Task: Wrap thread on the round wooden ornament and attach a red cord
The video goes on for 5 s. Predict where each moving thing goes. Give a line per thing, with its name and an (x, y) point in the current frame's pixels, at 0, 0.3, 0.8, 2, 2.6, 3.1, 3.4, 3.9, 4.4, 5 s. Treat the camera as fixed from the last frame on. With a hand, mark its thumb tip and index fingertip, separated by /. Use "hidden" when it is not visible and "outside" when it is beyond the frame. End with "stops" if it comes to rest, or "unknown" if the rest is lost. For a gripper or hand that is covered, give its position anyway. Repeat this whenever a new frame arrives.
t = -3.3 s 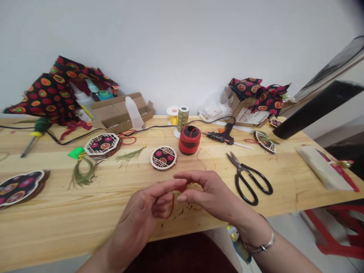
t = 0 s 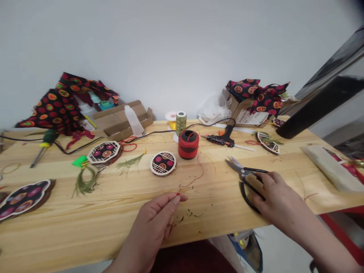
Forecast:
black-handled scissors: (246, 179) (239, 216) (208, 218) (206, 217) (208, 221) (215, 242) (261, 178) (264, 179) stops
short red cord: (175, 206) (175, 202) (176, 206) hidden (177, 210) (170, 216) (173, 216) (174, 207) (179, 197) (179, 201)
left hand: (179, 196)/(185, 201) (179, 193)/(184, 198) (180, 198)/(183, 210) (181, 199)/(182, 216) (180, 196)/(181, 211) (157, 183)/(158, 184) (163, 187)/(166, 188) (151, 183)/(178, 187) (161, 194)/(178, 189) (179, 203)/(179, 212)
right hand: (255, 189)/(254, 177) (236, 235)/(228, 223) (218, 244)/(205, 243) (208, 240)/(206, 246) (212, 246)/(215, 254) (230, 255)/(227, 251) (259, 180)/(266, 185) (209, 194)/(206, 206) (172, 200)/(172, 214) (183, 192)/(182, 200)

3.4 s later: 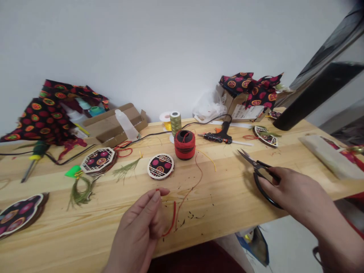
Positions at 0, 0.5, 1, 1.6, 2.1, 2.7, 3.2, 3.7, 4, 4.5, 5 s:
short red cord: (172, 221) (172, 212) (177, 201) (177, 205) (162, 211) (169, 211) (168, 199) (169, 199) (169, 200) (170, 200) (174, 201)
thin red thread: (196, 184) (196, 184) (196, 184) (196, 184) (199, 168) (194, 173) (189, 175) (190, 176) (190, 177) (190, 176) (193, 170)
left hand: (160, 192)/(164, 192) (146, 189)/(176, 190) (158, 200)/(176, 192) (178, 208)/(178, 216) (161, 202)/(161, 203) (168, 195)/(173, 197) (171, 195)/(175, 204) (171, 196)/(178, 202) (171, 195)/(179, 197) (172, 196)/(179, 199) (177, 202)/(180, 206)
right hand: (259, 176)/(266, 180) (208, 196)/(205, 208) (170, 205)/(171, 219) (181, 196)/(181, 204) (185, 205)/(186, 208) (190, 191)/(189, 199) (181, 208)/(175, 218) (181, 209)/(174, 220) (180, 209)/(174, 219) (181, 210)/(173, 219) (178, 201)/(176, 196)

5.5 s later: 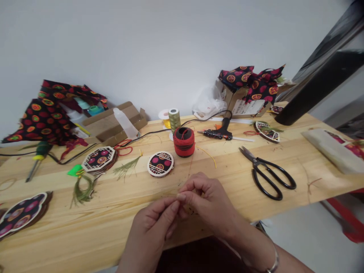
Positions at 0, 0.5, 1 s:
short red cord: (177, 203) (179, 208) (169, 196)
left hand: (180, 202)/(186, 209) (180, 203)/(184, 196) (172, 202)/(176, 199)
right hand: (180, 194)/(182, 201) (180, 193)/(183, 201) (190, 196)/(171, 193)

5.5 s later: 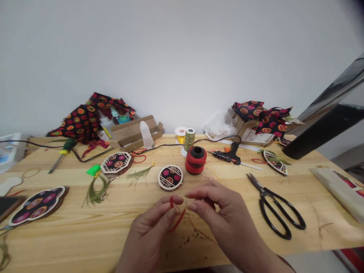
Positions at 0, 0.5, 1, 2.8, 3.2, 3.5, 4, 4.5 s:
short red cord: (175, 215) (177, 215) (163, 198) (189, 205) (186, 217) (191, 210) (188, 216) (177, 223)
thin red thread: (199, 231) (202, 230) (226, 210) (213, 183) (215, 185) (216, 187) (214, 185) (217, 203)
left hand: (178, 207)/(182, 202) (179, 205)/(184, 208) (167, 196)/(167, 184) (160, 199)/(169, 183) (185, 223)/(197, 203) (179, 225)/(190, 204) (184, 221)/(190, 217) (184, 213)/(185, 210)
right hand: (191, 202)/(185, 201) (185, 188)/(175, 185) (170, 200)/(161, 213) (192, 203)/(194, 214) (194, 217)/(194, 234) (193, 219)/(180, 230) (196, 208)/(194, 218) (248, 189)/(246, 187)

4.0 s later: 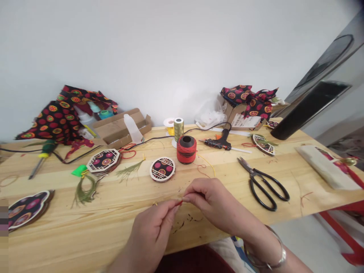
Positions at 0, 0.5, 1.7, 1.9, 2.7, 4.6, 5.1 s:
black-handled scissors: (260, 181) (260, 181) (217, 227) (207, 232) (200, 221) (215, 223) (259, 180)
short red cord: (180, 203) (169, 211) (168, 214) (166, 215) (171, 205) (162, 220) (157, 221)
thin red thread: (204, 171) (207, 188) (207, 188) (206, 187) (206, 187) (196, 198) (196, 198)
left hand: (175, 209)/(182, 205) (176, 201)/(177, 199) (173, 195)/(174, 199) (169, 195)/(170, 199) (176, 206)/(182, 204) (158, 192)/(161, 194) (144, 186)/(166, 193)
right hand: (187, 195)/(185, 205) (237, 172)/(235, 171) (224, 253)/(217, 243) (210, 263)/(209, 258) (202, 241)/(196, 252) (219, 225)/(220, 220) (258, 180)/(265, 184)

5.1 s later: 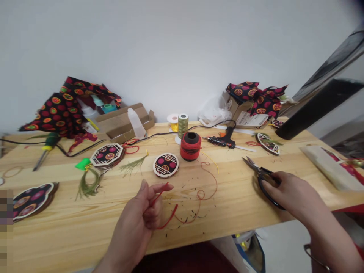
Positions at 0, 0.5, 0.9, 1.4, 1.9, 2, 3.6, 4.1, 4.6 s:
short red cord: (162, 216) (162, 194) (170, 176) (173, 180) (167, 178) (166, 178) (164, 180) (167, 181) (167, 177)
left hand: (149, 180)/(170, 189) (149, 170)/(174, 172) (161, 157)/(179, 155) (181, 165)/(183, 170) (173, 159)/(176, 167) (172, 159)/(175, 167) (171, 158)/(174, 167) (172, 161)/(174, 167) (173, 157)/(176, 162)
right hand: (262, 179)/(268, 183) (194, 180)/(190, 185) (173, 166)/(175, 174) (177, 161)/(180, 168) (183, 154)/(178, 159) (184, 151)/(178, 158) (180, 144)/(187, 139) unknown

